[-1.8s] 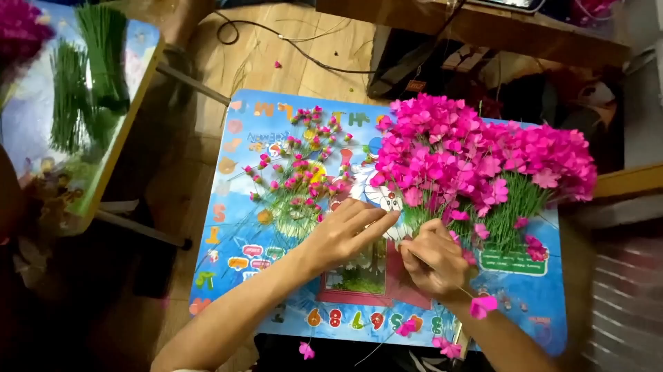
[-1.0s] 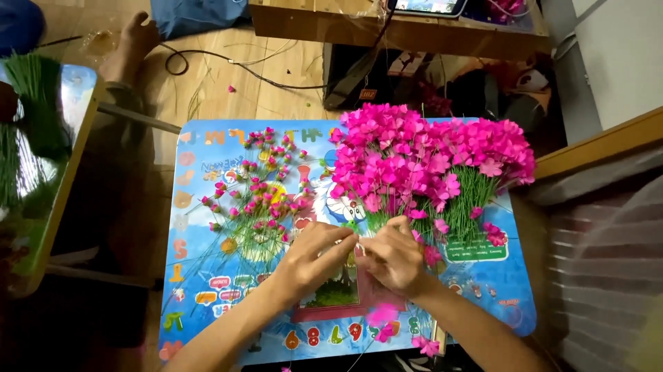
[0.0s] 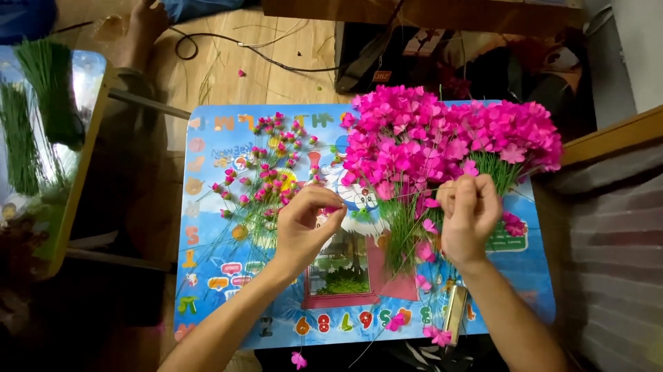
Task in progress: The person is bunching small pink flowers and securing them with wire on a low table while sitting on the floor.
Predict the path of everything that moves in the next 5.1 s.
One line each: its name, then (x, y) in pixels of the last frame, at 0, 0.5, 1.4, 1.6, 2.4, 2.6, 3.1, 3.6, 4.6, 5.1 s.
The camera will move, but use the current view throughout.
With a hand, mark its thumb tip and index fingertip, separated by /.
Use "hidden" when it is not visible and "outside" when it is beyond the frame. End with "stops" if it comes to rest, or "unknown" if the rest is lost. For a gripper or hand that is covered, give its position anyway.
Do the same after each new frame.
pink flower on wire stem: (329, 210) (312, 192) (337, 211) (339, 213) (356, 215) (357, 222) (362, 223) (364, 223) (360, 226) (360, 232)
left hand: (349, 208)/(345, 204) (347, 215)/(353, 210) (355, 213)/(353, 205) (351, 212)/(349, 205) (354, 222)/(357, 211) (360, 230)/(363, 216) (362, 232)/(364, 218) (363, 232)/(362, 222) (367, 233)/(370, 215) (366, 238)/(371, 225)
right hand: (466, 174)/(460, 198) (473, 170)/(467, 195) (460, 170)/(460, 198) (464, 165)/(462, 195) (419, 201)/(409, 196) (372, 234)/(367, 217) (384, 223)/(376, 226) (389, 215)/(380, 219) (380, 216)/(372, 226) (380, 217)/(379, 226)

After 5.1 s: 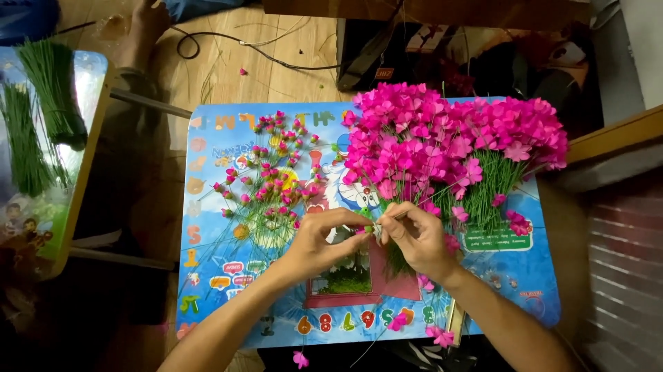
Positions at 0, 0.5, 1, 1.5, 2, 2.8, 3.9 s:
pink flower on wire stem: (362, 231) (356, 239) (360, 230) (358, 231) (359, 248) (365, 234) (355, 215)
left hand: (367, 238)/(372, 225) (367, 247)/(366, 233) (364, 236)/(368, 227) (368, 242)/(370, 226) (368, 257)/(365, 241) (371, 235)/(373, 225) (359, 227)/(359, 208)
right hand: (382, 217)/(381, 225) (375, 226)/(380, 240) (387, 216)/(389, 230) (386, 219)/(385, 229) (378, 223)/(380, 242) (386, 213)/(383, 227) (379, 217)/(380, 238)

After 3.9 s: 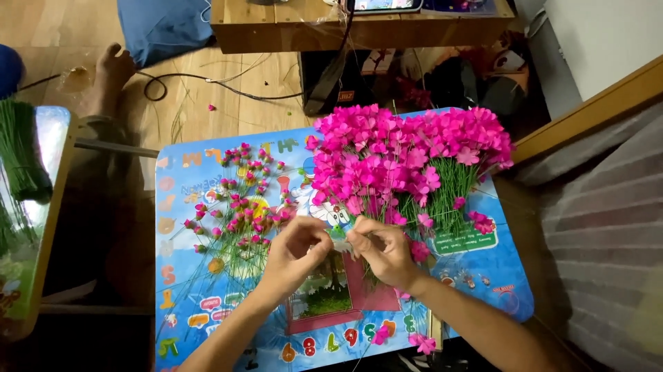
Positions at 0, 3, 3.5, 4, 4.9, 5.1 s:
left hand: (330, 245)/(328, 226) (324, 223)/(322, 218) (330, 229)/(328, 217) (322, 227)/(323, 219) (205, 183)/(209, 161) (194, 194)/(195, 170)

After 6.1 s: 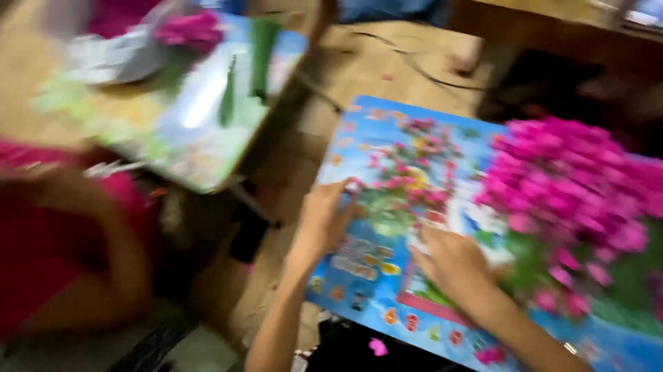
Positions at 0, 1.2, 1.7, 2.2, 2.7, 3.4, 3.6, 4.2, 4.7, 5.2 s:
pink flower on wire stem: (378, 347) (378, 347) (378, 347) (378, 347) (378, 347) (334, 331) (368, 261) hidden hidden hidden
bunch of pink buds on green stems: (406, 176) (401, 180) (393, 172) stops
left hand: (352, 203)/(352, 180) (381, 230)/(367, 189) (377, 208)/(366, 183) (325, 221)/(328, 210) (344, 328)/(363, 312) (391, 325)/(391, 324) (410, 288)/(417, 288) (468, 198)/(479, 190) (450, 196)/(465, 191) (464, 225)/(474, 222)
right hand: (415, 250)/(421, 233) (471, 141)/(469, 143) (437, 226)/(447, 235) (395, 242)/(406, 253) (399, 285)/(402, 274) (507, 293)/(500, 278) (511, 288)/(502, 270) (502, 236)/(501, 234) (520, 229)/(517, 230) (521, 235)/(516, 235)

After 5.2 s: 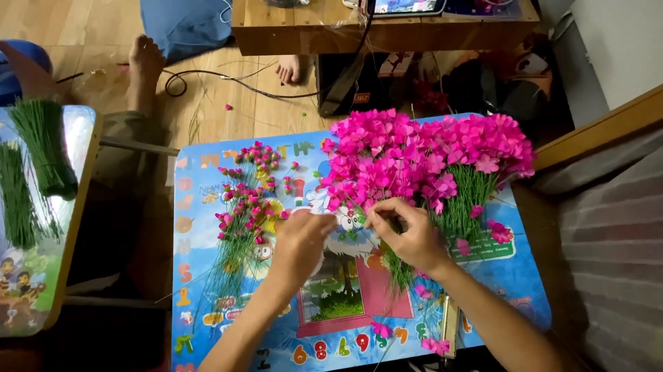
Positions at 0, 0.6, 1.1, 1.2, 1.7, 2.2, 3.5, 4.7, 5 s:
pink flower on wire stem: hidden (427, 213) (433, 225) (433, 225) (445, 250) (406, 323) (318, 227) (333, 247) (330, 246)
left hand: (331, 223)/(336, 217) (348, 238)/(350, 232) (340, 236)/(340, 228) (341, 230)/(343, 226) (333, 228)/(343, 224) (339, 224)/(341, 223) (337, 231)/(332, 219) (345, 255)/(346, 252) (346, 254)/(341, 255)
right hand: (370, 214)/(368, 215) (364, 231)/(357, 226) (364, 234)/(361, 229) (364, 232)/(359, 230) (362, 234)/(363, 233) (355, 244)/(352, 243) (439, 175)/(438, 210) (434, 171)/(430, 202) (431, 172)/(428, 203)

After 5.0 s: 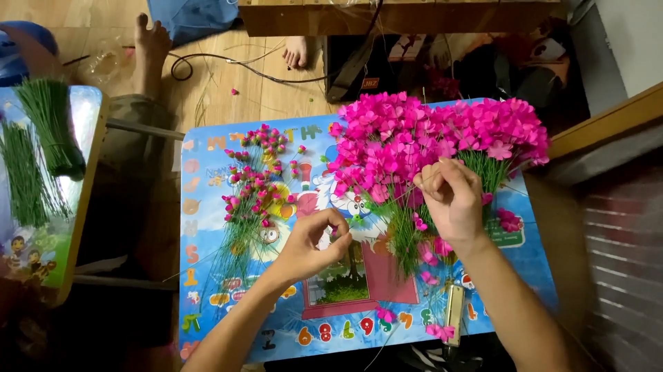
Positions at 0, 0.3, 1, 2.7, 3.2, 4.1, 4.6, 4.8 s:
pink flower on wire stem: (337, 232) (335, 226) (330, 228) hidden (303, 196) hidden hidden hidden
pink flower on wire stem: hidden hidden hidden hidden hidden hidden (380, 229) (408, 231)
left hand: (353, 242)/(348, 242) (351, 232)/(342, 224) (332, 219)/(331, 222) (340, 220)/(344, 211) (301, 202)/(302, 189) (250, 190)/(258, 178) (351, 220)/(350, 221) (348, 222)/(352, 216)
right hand: (441, 159)/(437, 191) (443, 157)/(439, 188) (471, 148)/(463, 179) (445, 168)/(446, 181) (429, 186)/(430, 211) (379, 217)/(381, 215) (369, 229)/(371, 228) (371, 225)/(366, 224)

